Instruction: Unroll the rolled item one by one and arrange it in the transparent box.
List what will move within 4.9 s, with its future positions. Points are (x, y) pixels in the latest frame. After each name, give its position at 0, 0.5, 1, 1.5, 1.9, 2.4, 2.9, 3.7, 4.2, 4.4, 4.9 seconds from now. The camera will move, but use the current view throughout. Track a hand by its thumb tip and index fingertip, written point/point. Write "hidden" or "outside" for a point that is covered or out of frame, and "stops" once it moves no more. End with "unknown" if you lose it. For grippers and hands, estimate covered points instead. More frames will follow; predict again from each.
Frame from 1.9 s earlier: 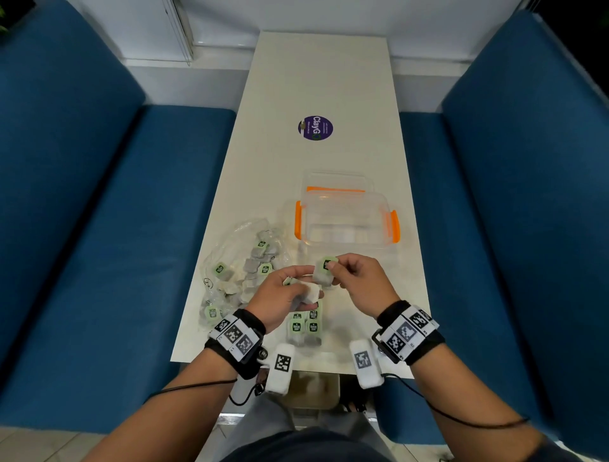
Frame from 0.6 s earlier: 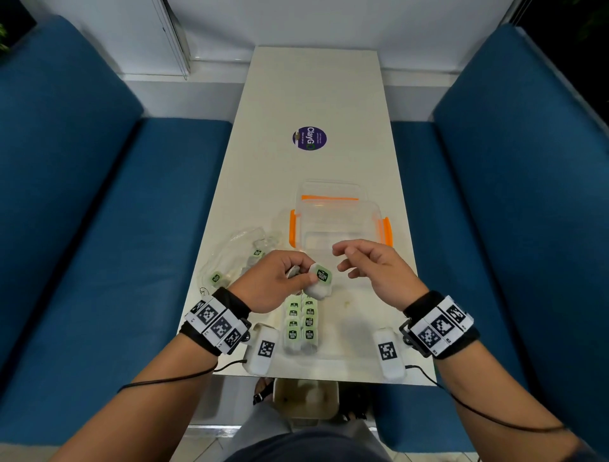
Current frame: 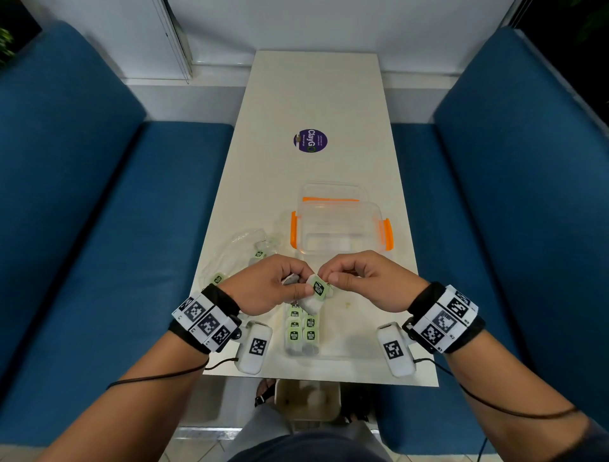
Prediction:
green-tagged tea bag: (316, 291) (313, 293) (314, 298) (319, 275) (320, 271) (319, 266) (315, 270) stops
left hand: (312, 288)/(314, 292) (311, 291)/(313, 295) (312, 297)/(309, 300) (313, 273)/(322, 270) (315, 269)/(306, 282) (315, 265)/(317, 272) (311, 264)/(318, 272) (308, 265)/(309, 275) (308, 261)/(314, 263) (305, 264)/(314, 266) (319, 261)/(327, 261)
right hand: (329, 275)/(320, 279) (334, 274)/(322, 282) (329, 291)/(323, 294) (343, 277)/(338, 288) (353, 252)/(349, 256) (345, 267)/(339, 261) (347, 260)/(332, 259) (340, 264)/(338, 268) (328, 271)/(327, 271) (337, 265)/(338, 266) (340, 265)/(342, 266)

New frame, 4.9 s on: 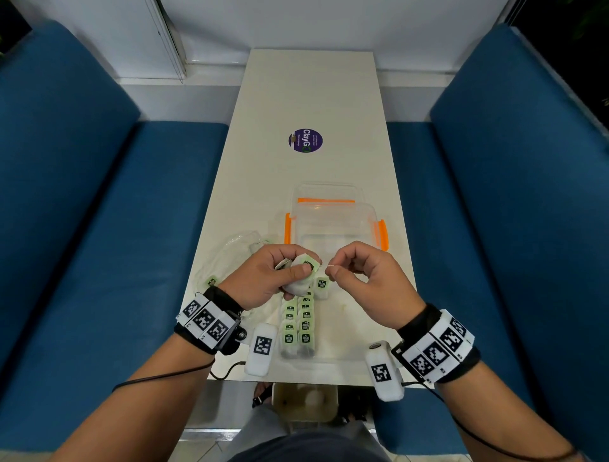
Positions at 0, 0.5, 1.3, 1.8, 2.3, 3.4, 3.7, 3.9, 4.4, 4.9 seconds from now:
green-tagged tea bag: (304, 272) (304, 268) (298, 262) (299, 263) (302, 265) (306, 268) (306, 267) (303, 265) (301, 260) (311, 260)
left hand: (311, 266)/(319, 265) (312, 268)/(316, 264) (308, 264)/(312, 264) (311, 265)/(315, 268) (312, 267)/(314, 275) (317, 268)/(320, 275) (317, 270)/(320, 274) (313, 268)/(316, 271) (312, 263)/(315, 267) (312, 253)/(319, 252)
right hand: (332, 270)/(334, 270) (334, 269)/(335, 271) (324, 260)/(318, 265) (321, 272)/(318, 274) (323, 277)/(321, 280) (329, 271)/(327, 275) (332, 264)/(329, 271) (337, 264)/(335, 269) (327, 263)/(323, 267) (335, 253)/(332, 256)

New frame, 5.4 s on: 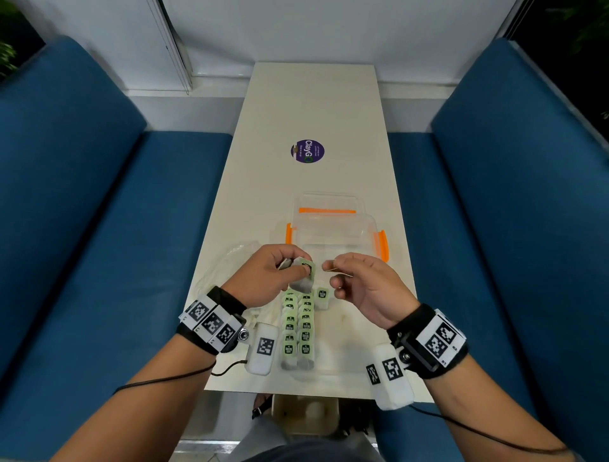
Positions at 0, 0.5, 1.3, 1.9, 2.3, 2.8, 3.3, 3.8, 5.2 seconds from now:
green-tagged tea bag: (304, 274) (303, 272) (309, 262) (312, 254) (313, 245) (314, 250) (312, 246) (316, 247) (316, 242)
left hand: (306, 267)/(310, 269) (308, 268)/(309, 266) (316, 260)/(306, 256) (316, 254)/(306, 245) (317, 248)/(316, 234) (314, 251)/(313, 242) (324, 250)/(316, 238) (329, 254)/(321, 231) (310, 236)/(307, 239)
right hand: (335, 264)/(333, 269) (340, 261)/(332, 254) (324, 260)/(321, 262) (325, 251)/(320, 252) (323, 251)/(318, 249) (331, 248)/(325, 249) (328, 248)/(321, 248) (332, 245)/(323, 245) (325, 253)/(330, 250)

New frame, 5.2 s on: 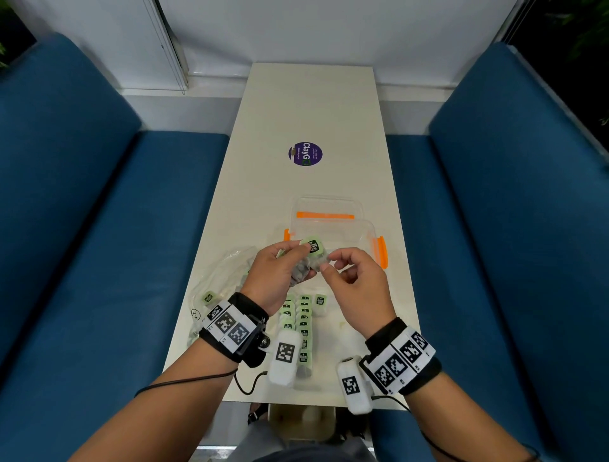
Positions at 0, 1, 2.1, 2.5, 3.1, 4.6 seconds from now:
green-tagged tea bag: (315, 251) (318, 259) (325, 313) (321, 309) hidden (321, 306)
green-tagged tea bag: hidden hidden (283, 313) (287, 312) (309, 307) (326, 319)
left hand: (309, 245)/(306, 247) (314, 253)/(316, 256) (292, 306)/(297, 292) (297, 309)/(293, 301) (304, 304)/(304, 296) (283, 304)/(295, 315)
right hand: (324, 263)/(330, 259) (317, 278)/(327, 279) (327, 324)/(334, 331) (320, 320)/(321, 320) (313, 306)/(312, 305) (327, 328)/(343, 335)

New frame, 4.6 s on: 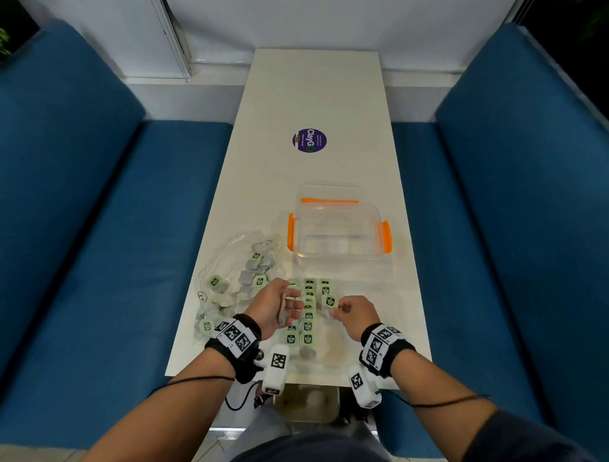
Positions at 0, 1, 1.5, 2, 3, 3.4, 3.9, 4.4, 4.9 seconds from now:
green-tagged tea bag: (285, 310) (307, 298) (312, 291) (320, 291) (325, 308) (324, 305) hidden hidden hidden
clear plastic bag of tea bags: (235, 281) (235, 281) (235, 281) (235, 281) (235, 281) (235, 281) (235, 281) (230, 284) (222, 280)
left hand: (288, 286)/(299, 297) (305, 305)/(296, 297) (309, 295)/(313, 302) (309, 295)/(308, 296) (281, 346)/(277, 324) (281, 345)/(286, 327) (241, 315)/(229, 324) (215, 289)/(200, 283) (200, 291)/(204, 282)
right hand: (331, 311)/(347, 318) (313, 296)/(314, 299) (324, 289)/(321, 288) (317, 297)/(322, 308) (322, 321)/(331, 300) (318, 317)/(323, 305) (295, 293)/(298, 284) (224, 290)/(225, 271) (221, 286)/(222, 290)

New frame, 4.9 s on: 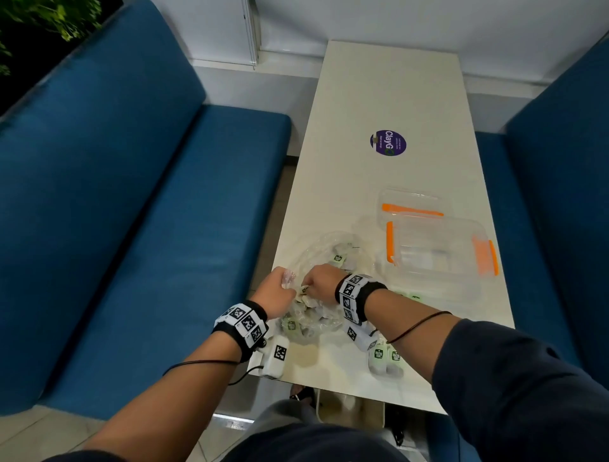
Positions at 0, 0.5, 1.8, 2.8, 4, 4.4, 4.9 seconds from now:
clear plastic bag of tea bags: (319, 284) (325, 285) (334, 286) stops
handful of rolled tea bags: hidden hidden (361, 259) (418, 306) (385, 312) (387, 315) (402, 328)
green-tagged tea bag: hidden hidden hidden (432, 289) (415, 337) (414, 323) hidden
green-tagged tea bag: hidden hidden hidden hidden (391, 298) (392, 300) (416, 302)
left hand: (290, 292)/(293, 283) (288, 293)/(296, 278) (343, 247)/(361, 275) (428, 297)/(432, 285) (383, 309)/(387, 297) (388, 317)/(388, 299) (402, 323)/(406, 298)
right hand: (308, 288)/(306, 292) (305, 306)/(302, 302) (361, 247)/(356, 234) (451, 290)/(445, 291) (417, 348)/(430, 355) (416, 332)/(426, 337) (421, 303)/(421, 306)

